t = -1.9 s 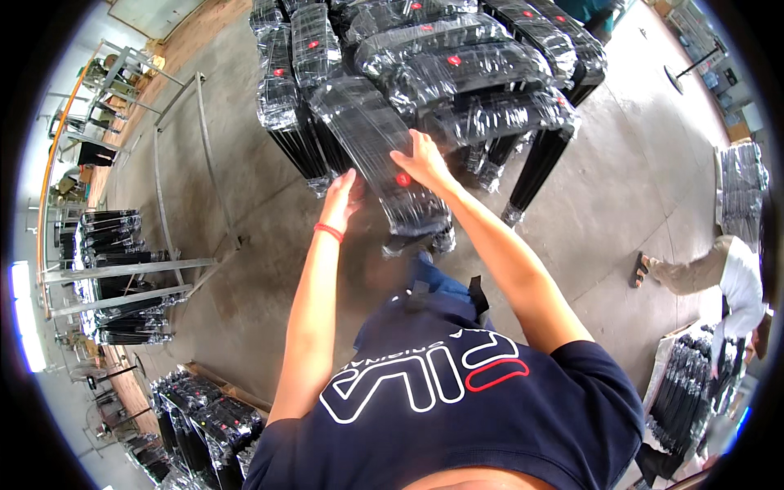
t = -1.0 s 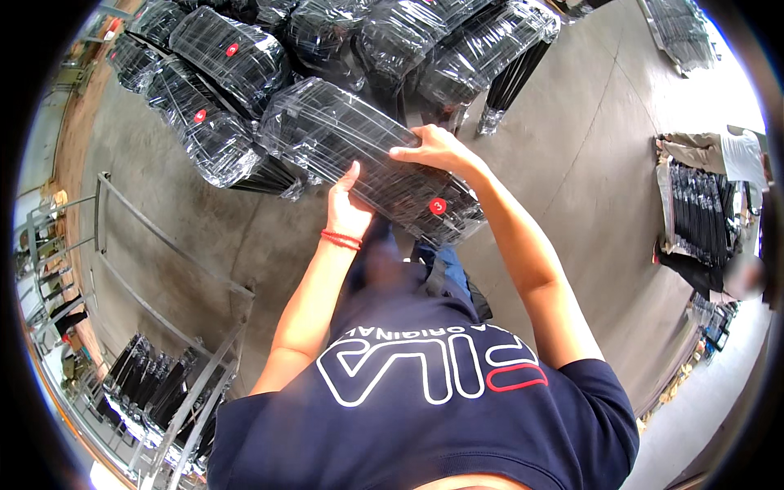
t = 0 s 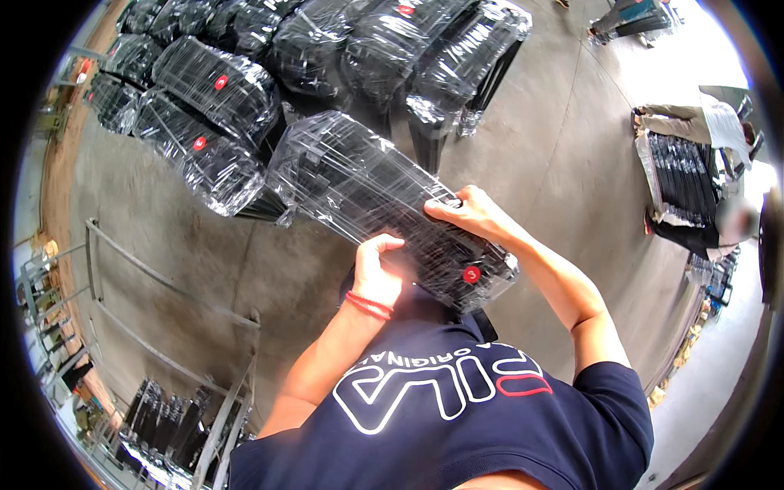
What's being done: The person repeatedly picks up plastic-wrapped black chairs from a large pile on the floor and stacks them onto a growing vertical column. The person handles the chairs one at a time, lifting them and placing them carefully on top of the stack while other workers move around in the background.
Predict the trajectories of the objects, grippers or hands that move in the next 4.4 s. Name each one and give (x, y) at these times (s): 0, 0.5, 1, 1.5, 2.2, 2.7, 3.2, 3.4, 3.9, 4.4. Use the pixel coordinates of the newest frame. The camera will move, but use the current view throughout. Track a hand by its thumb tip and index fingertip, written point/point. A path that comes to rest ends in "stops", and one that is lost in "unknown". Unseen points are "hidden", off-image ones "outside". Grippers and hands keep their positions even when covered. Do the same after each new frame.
plastic-wrapped black chair frame bundle: (386, 208) (548, 266) (624, 260) (615, 218) (593, 185) (571, 195) (559, 199) (546, 201) (512, 212) (530, 212)
left hand: (400, 243)/(404, 230) (547, 299)/(550, 292) (617, 275)/(612, 269) (606, 237)/(608, 233) (580, 185)/(583, 190) (560, 193)/(563, 199) (546, 201)/(551, 202) (535, 203)/(539, 203) (512, 211)/(514, 210) (517, 214)/(518, 216)
right hand: (430, 211)/(445, 222) (566, 278)/(563, 279) (640, 258)/(627, 262) (631, 223)/(628, 227) (602, 195)/(595, 206) (576, 203)/(572, 214) (564, 206)/(565, 215) (552, 207)/(553, 215) (528, 215)/(532, 218) (538, 213)/(539, 218)

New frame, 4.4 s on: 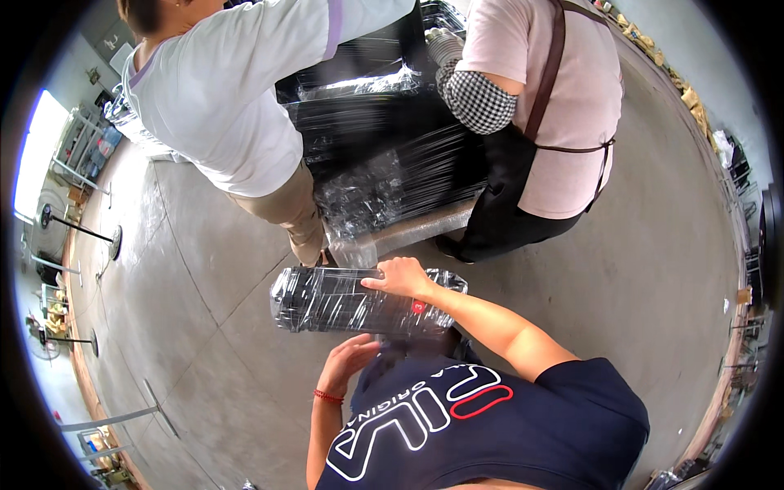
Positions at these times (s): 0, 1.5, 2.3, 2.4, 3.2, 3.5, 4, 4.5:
plastic-wrapped black chair frame bundle: (365, 301) (356, 334) (355, 341) (355, 345) (351, 350) (350, 354) stops
left hand: (357, 344)/(369, 338) (351, 303)/(352, 290) (351, 310)/(352, 296) (351, 312)/(352, 297) unknown
right hand: (365, 284)/(388, 277) (355, 309)/(378, 298) (360, 313)/(381, 303) (359, 316)/(381, 303) (354, 323)/(379, 311) (351, 326)/(378, 311) (349, 332)/(377, 315) (348, 332)/(377, 317)

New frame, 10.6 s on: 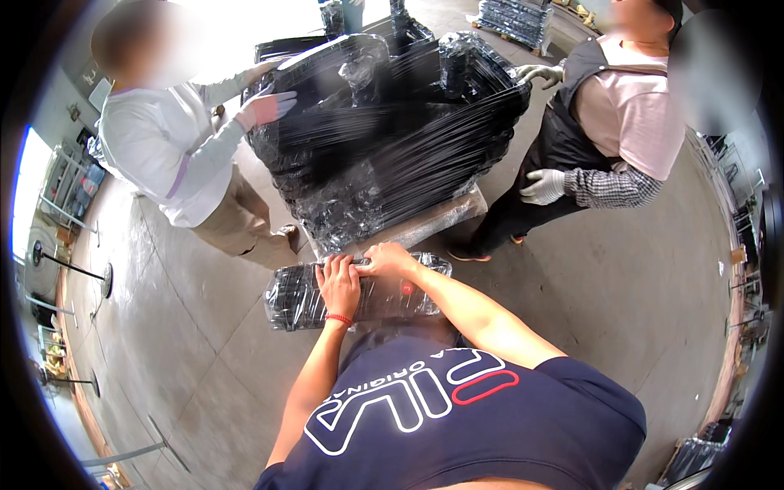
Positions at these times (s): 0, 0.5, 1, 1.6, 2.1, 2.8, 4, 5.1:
plastic-wrapped black chair frame bundle: (358, 290) (358, 291) (352, 282) (300, 295) (314, 362) hidden hidden hidden
left hand: (351, 267)/(351, 257) (353, 268)/(351, 259) (360, 287)/(348, 266) (353, 455)/(348, 446) outside outside unknown
right hand: (356, 271)/(371, 257) (356, 272)/(373, 262) (349, 261)/(367, 254) (307, 283)/(319, 276) (300, 397)/(298, 385) outside unknown

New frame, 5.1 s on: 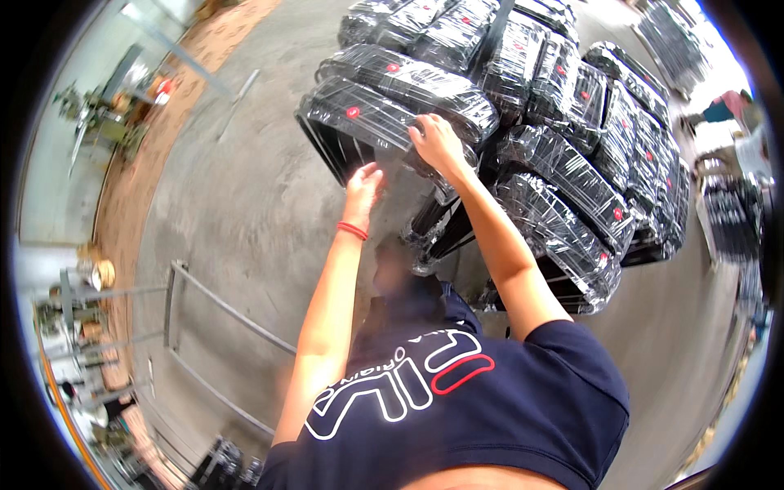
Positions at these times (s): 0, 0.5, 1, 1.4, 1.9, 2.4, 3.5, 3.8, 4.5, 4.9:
plastic-wrapped black chair frame bundle: (374, 125) (353, 150) (288, 208) (298, 303) (385, 432) outside (704, 404) (722, 362) (744, 271) (741, 233)
left hand: (380, 171)/(377, 166) (330, 145)/(336, 146) (295, 221)/(301, 222) (270, 271)/(286, 265) (355, 401)/(369, 393) (511, 474)/(514, 476) (697, 394)/(698, 397) (723, 354)/(722, 356) (750, 261)/(750, 264) (749, 224)/(748, 225)
right hand: (415, 131)/(424, 120) (374, 151)/(399, 155) (323, 227)/(360, 244) (314, 294)/(354, 314) (394, 426)/(401, 439) outside (697, 415)/(686, 428) (720, 373)/(712, 385) (752, 275)/(748, 284) (752, 235)/(748, 242)

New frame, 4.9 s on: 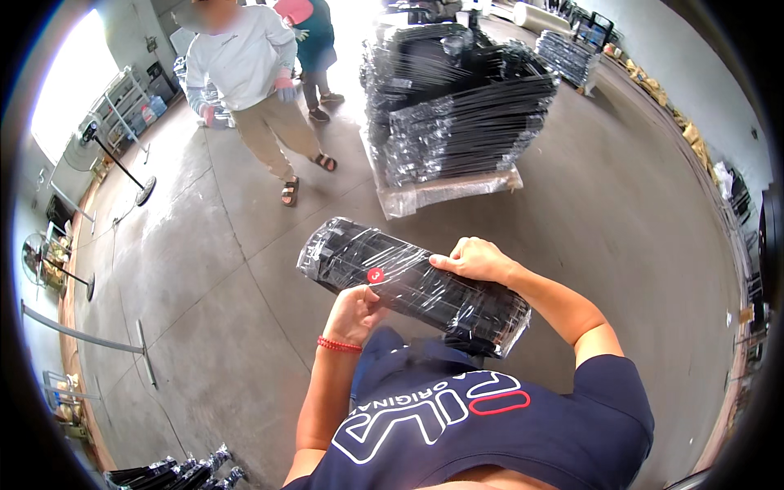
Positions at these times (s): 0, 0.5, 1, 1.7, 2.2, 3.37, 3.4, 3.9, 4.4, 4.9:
plastic-wrapped black chair frame bundle: (414, 284) (373, 201) (354, 177) (269, 140) (269, 140) hidden hidden hidden hidden hidden
left hand: (372, 295)/(381, 286) (340, 183)/(344, 179) (327, 157)/(324, 158) (429, 407)/(423, 408) outside unknown
right hand: (433, 261)/(454, 269) (377, 160)/(402, 171) (355, 133)/(373, 139) (289, 172)/(289, 163) outside unknown

